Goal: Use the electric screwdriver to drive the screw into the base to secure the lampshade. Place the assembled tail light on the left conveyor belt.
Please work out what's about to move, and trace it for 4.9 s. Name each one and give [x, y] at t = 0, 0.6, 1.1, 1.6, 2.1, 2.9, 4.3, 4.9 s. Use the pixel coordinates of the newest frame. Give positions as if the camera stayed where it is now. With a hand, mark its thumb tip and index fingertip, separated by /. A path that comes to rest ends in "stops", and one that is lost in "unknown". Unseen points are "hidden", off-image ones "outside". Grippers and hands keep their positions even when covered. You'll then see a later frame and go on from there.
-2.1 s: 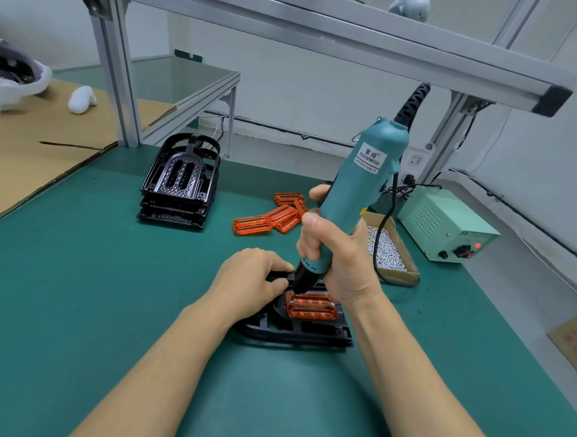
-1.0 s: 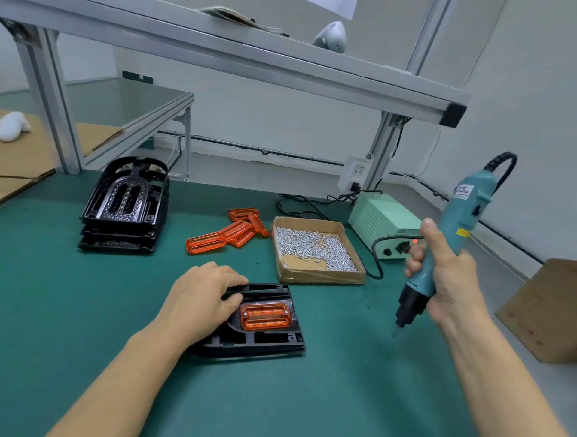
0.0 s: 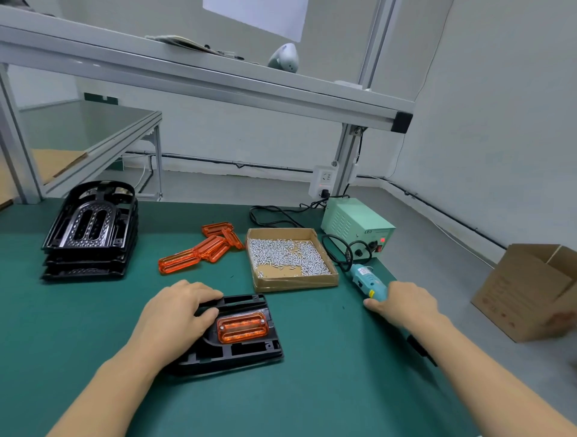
teal electric screwdriver: [392, 309] [388, 313] [390, 315] [376, 307] [376, 307] [376, 307] hidden hidden
assembled black and orange tail light: [225, 334] [226, 335] [225, 334] [226, 334] [225, 336] [191, 320] [10, 321] outside
left hand: [218, 300]/[226, 284] [218, 299]/[226, 282] [217, 300]/[225, 284] [217, 300]/[225, 284] [220, 297]/[225, 278] [160, 297]/[139, 262] outside unknown
right hand: [364, 296]/[389, 301] [357, 293]/[386, 304] [357, 297]/[379, 286] [340, 263]/[356, 240] [242, 297]/[227, 275] [212, 296]/[213, 279] [57, 321]/[42, 270] outside

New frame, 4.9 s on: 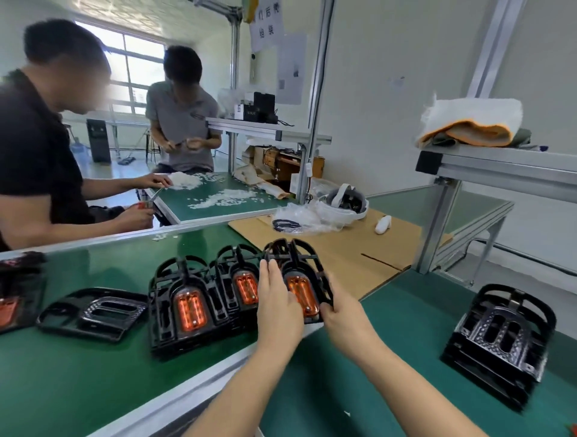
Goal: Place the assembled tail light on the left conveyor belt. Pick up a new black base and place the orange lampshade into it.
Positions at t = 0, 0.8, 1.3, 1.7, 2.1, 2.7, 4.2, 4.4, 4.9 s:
assembled black and orange tail light: [297, 280] [249, 265] [249, 266] [246, 268] [246, 268] [246, 268] hidden hidden hidden
black plastic base: [505, 329] [505, 329] [505, 329] [505, 329] [505, 329] [505, 329] outside outside outside
left hand: [283, 288]/[269, 251] [234, 272]/[216, 244] [249, 265]/[229, 240] [258, 265]/[241, 238] [296, 279]/[285, 248] [426, 328]/[421, 296] outside outside outside
right hand: [328, 305]/[312, 271] [272, 283]/[266, 266] [270, 282]/[270, 252] [272, 280]/[276, 255] [310, 290]/[322, 269] [458, 348]/[488, 316] outside outside outside

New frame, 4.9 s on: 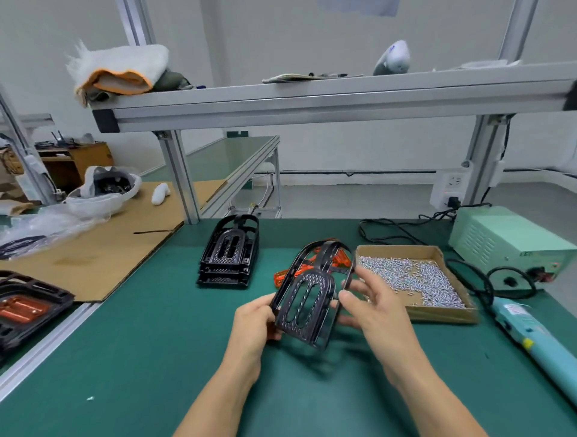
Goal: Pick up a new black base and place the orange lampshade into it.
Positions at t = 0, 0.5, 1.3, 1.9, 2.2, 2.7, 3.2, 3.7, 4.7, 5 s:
black plastic base: [312, 294] [320, 316] [323, 300] [327, 353] [336, 361] [342, 363] [341, 359] [356, 368] stops
orange lampshade: [285, 278] [285, 278] [285, 278] [285, 278] [285, 278] [288, 277] [342, 275] [384, 309] [376, 320] [373, 324]
left hand: [269, 324]/[296, 301] [290, 319]/[309, 300] [272, 273]/[303, 282] [300, 324]/[305, 300] [303, 324]/[310, 301] [307, 315]/[318, 299] [305, 317]/[317, 303] [369, 339]/[371, 287] [370, 351]/[361, 312] [364, 344]/[359, 307]
right hand: [339, 293]/[342, 266] [347, 314]/[347, 279] [334, 314]/[318, 275] [327, 407]/[317, 364] [325, 298]/[321, 288] [294, 280]/[286, 263] [338, 294]/[342, 265] [382, 334]/[380, 295] [393, 343]/[395, 294] [385, 349]/[384, 309]

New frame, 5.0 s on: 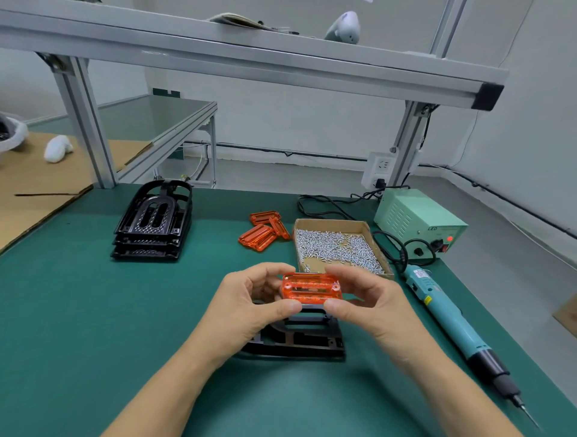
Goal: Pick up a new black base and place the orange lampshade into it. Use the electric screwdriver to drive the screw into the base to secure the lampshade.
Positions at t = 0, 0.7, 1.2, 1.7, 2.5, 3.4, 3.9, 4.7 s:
teal electric screwdriver: [457, 328] [457, 328] [457, 328] [457, 328] [449, 313] [473, 320] [461, 272] [482, 219]
orange lampshade: [311, 288] [303, 313] [306, 316] stops
small silver screw: hidden hidden hidden hidden hidden hidden [308, 258] [326, 271]
left hand: [303, 307]/[299, 273] [262, 296]/[290, 299] [262, 299]/[293, 310] [265, 301]/[293, 313] [327, 253]/[329, 257] [329, 238]/[332, 247] [304, 258]/[312, 257] [323, 277]/[331, 272]
right hand: [322, 310]/[322, 274] [311, 325]/[308, 296] [319, 322]/[310, 296] [319, 315]/[314, 293] [422, 302]/[445, 285] [446, 327]/[445, 311] [443, 256]/[429, 236] [457, 193]/[470, 190]

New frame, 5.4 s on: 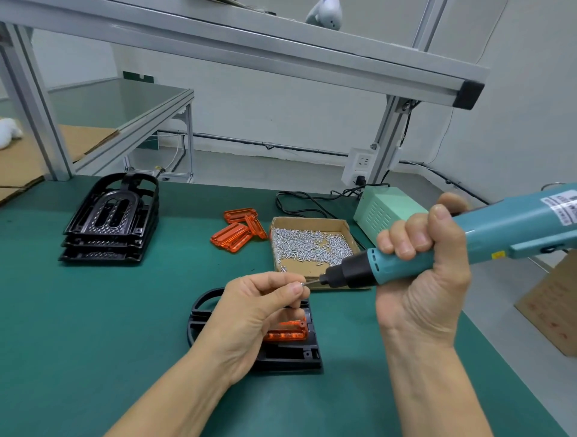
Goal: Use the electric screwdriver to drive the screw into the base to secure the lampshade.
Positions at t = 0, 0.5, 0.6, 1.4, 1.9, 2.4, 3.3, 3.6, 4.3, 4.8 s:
teal electric screwdriver: [464, 241] [451, 248] [451, 245] [374, 229] [339, 221] [351, 228] [350, 229] [337, 227] [439, 246] [448, 248]
black plastic base: [266, 342] [266, 342] [266, 342] [255, 332] [256, 332] [257, 331] [257, 331] [256, 331] [260, 333] [261, 336]
small silver screw: [303, 285] [301, 284] [303, 283] [303, 319] [299, 324] [300, 326] [298, 324] [296, 325] hidden hidden
left hand: [304, 292]/[310, 285] [301, 290]/[305, 280] [304, 291]/[309, 276] [266, 317]/[313, 320] [267, 319]/[313, 322] [264, 321]/[309, 326] [273, 320]/[309, 326] [275, 320]/[310, 325] [281, 303]/[302, 306] [300, 266]/[300, 267]
right hand: [427, 209]/[442, 201] [416, 217]/[428, 212] [417, 214]/[431, 211] [333, 226]/[342, 214] [302, 229]/[304, 214] [309, 239]/[317, 220] [307, 244]/[317, 227] [296, 246]/[304, 225] [389, 230]/[404, 222] [391, 231]/[407, 225]

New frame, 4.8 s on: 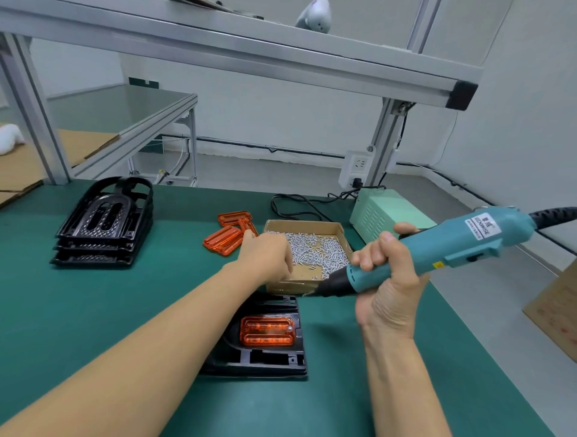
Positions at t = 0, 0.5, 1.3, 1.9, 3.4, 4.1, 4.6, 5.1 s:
teal electric screwdriver: [428, 252] [422, 252] [424, 251] [417, 252] [406, 251] [382, 228] [311, 215] [287, 208]
small silver screw: hidden hidden [290, 245] [260, 300] [265, 296] [256, 304] [236, 328] [232, 327]
left hand: [292, 269]/[291, 271] [287, 263]/[285, 270] [289, 245]/[295, 243] [258, 303]/[264, 302] [267, 295]/[269, 293] [216, 280]/[228, 261] [226, 305]/[235, 284] [225, 304]/[235, 285]
right hand: [377, 235]/[393, 228] [369, 237]/[384, 229] [370, 236]/[386, 230] [384, 229]/[397, 226] [375, 228]/[385, 219] [345, 215]/[356, 210] [263, 226]/[274, 212] [242, 229]/[248, 216]

